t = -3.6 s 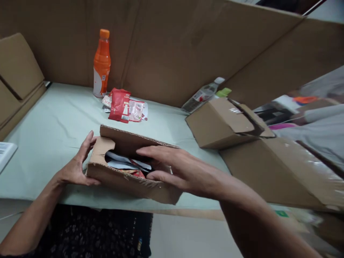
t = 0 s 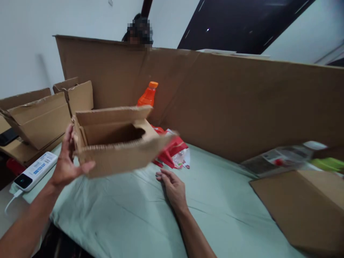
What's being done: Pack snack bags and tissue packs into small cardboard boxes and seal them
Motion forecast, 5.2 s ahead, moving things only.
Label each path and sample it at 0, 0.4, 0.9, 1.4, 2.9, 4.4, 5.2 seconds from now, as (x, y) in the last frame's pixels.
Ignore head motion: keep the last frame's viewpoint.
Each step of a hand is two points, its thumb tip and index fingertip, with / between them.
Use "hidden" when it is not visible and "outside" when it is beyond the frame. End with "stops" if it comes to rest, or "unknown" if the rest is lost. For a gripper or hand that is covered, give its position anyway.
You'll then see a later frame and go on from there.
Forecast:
small cardboard box: (116, 142) (98, 113) (98, 108) stops
small cardboard box: (304, 211) (304, 211) (304, 211) (304, 211) outside outside (158, 231)
white patterned snack pouch: hidden (135, 146) (137, 144) (141, 143) (152, 151) (157, 159) (157, 159)
red snack bag: (171, 152) (168, 157) (171, 156) (173, 155) (189, 169) stops
bunch of white patterned snack pouches: hidden hidden hidden hidden hidden outside (222, 137)
left hand: (95, 161)/(72, 125) (98, 119)/(80, 106) (124, 151)/(121, 133) (134, 149)/(132, 143) (142, 151)/(139, 144) outside/(182, 203) (114, 228)/(120, 170)
right hand: (160, 172)/(156, 171) (161, 172)/(159, 172) (162, 170)/(159, 168) (170, 169)/(175, 161) outside outside (223, 135)/(229, 140)

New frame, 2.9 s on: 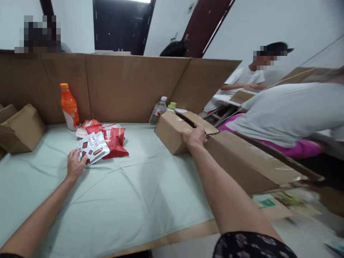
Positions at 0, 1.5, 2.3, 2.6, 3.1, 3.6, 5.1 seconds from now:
small cardboard box: (179, 132) (152, 240) (99, 209) (98, 207) (98, 212) (95, 207) hidden
bunch of white patterned snack pouches: hidden (136, 221) (109, 120) (98, 132) (93, 138) stops
red and cream snack bag: hidden (94, 215) (94, 215) (94, 215) (94, 215) (124, 149) (109, 171)
left hand: (85, 152)/(81, 147) (98, 250)/(108, 177) (52, 240)/(58, 182) (47, 242)/(59, 184) (57, 241)/(63, 180) (62, 239)/(61, 180) unknown
right hand: (183, 130)/(185, 127) (143, 235)/(138, 215) (113, 118)/(118, 120) (103, 124)/(106, 127) (91, 201)/(84, 194) (119, 163)/(118, 165) (102, 131)/(101, 129)

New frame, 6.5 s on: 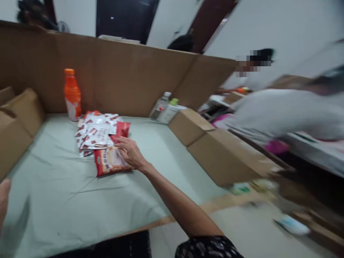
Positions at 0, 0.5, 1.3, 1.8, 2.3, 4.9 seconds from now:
small cardboard box: (228, 156) (232, 158) (186, 201) (114, 202) (109, 199) (50, 118)
red and cream snack bag: (113, 160) (113, 160) (121, 153) stops
clear and red snack bag: hidden hidden (187, 184) (187, 184) (106, 186) hidden
right hand: (121, 150)/(115, 147) (238, 149)/(252, 153) (218, 214)/(206, 215) (152, 221)/(135, 224) (123, 188)/(113, 179) unknown

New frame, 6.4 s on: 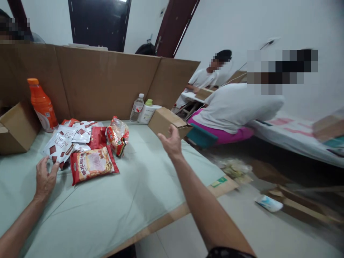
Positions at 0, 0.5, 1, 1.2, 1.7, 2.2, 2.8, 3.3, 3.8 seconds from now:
small cardboard box: (167, 123) (166, 125) (178, 158) (189, 188) (80, 254) outside (71, 242) (66, 245) (58, 253)
white patterned snack pouch: (58, 147) (58, 147) (61, 149) (59, 148) (59, 154) stops
purple tissue pack: hidden hidden hidden hidden (108, 227) (108, 227) (106, 221) (143, 189) (146, 172)
left hand: (58, 162)/(51, 155) (58, 163)/(54, 158) (58, 163)/(53, 158) (60, 163)/(53, 157) outside/(35, 210) outside/(40, 202) outside/(38, 204) outside/(39, 203) outside/(41, 201)
right hand: (156, 133)/(167, 125) (172, 125)/(178, 123) unknown

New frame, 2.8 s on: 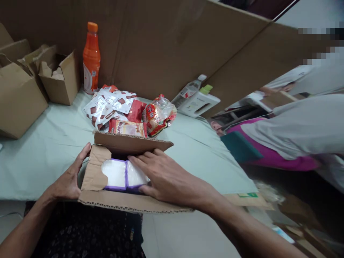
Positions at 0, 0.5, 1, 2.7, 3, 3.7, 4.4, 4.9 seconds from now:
small cardboard box: (132, 176) (135, 174) (134, 177) (127, 179) (81, 155) (38, 108) (42, 103) (42, 103)
purple tissue pack: (138, 176) (199, 161) (182, 152) (180, 155) stops
left hand: (97, 193)/(87, 144) (97, 187)/(92, 143) (99, 187)/(93, 142) (95, 200)/(85, 146) (65, 182)/(42, 144) (51, 139)/(11, 126) (77, 174)/(77, 159) (102, 169)/(103, 155)
right hand: (140, 184)/(130, 164) (228, 166)/(225, 140) (179, 147)/(183, 137) unknown

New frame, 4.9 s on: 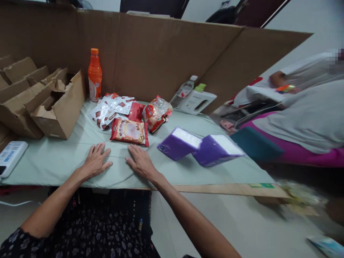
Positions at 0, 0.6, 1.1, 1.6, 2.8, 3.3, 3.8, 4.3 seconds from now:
left hand: (109, 162)/(110, 151) (108, 176)/(109, 162) (106, 173)/(107, 160) (105, 173)/(106, 160) (114, 169)/(113, 156) (117, 193)/(114, 176) (84, 174)/(81, 160) (76, 169)/(67, 155)
right hand: (126, 160)/(125, 149) (133, 178)/(131, 166) (186, 168)/(187, 161) (189, 181)/(192, 171) unknown

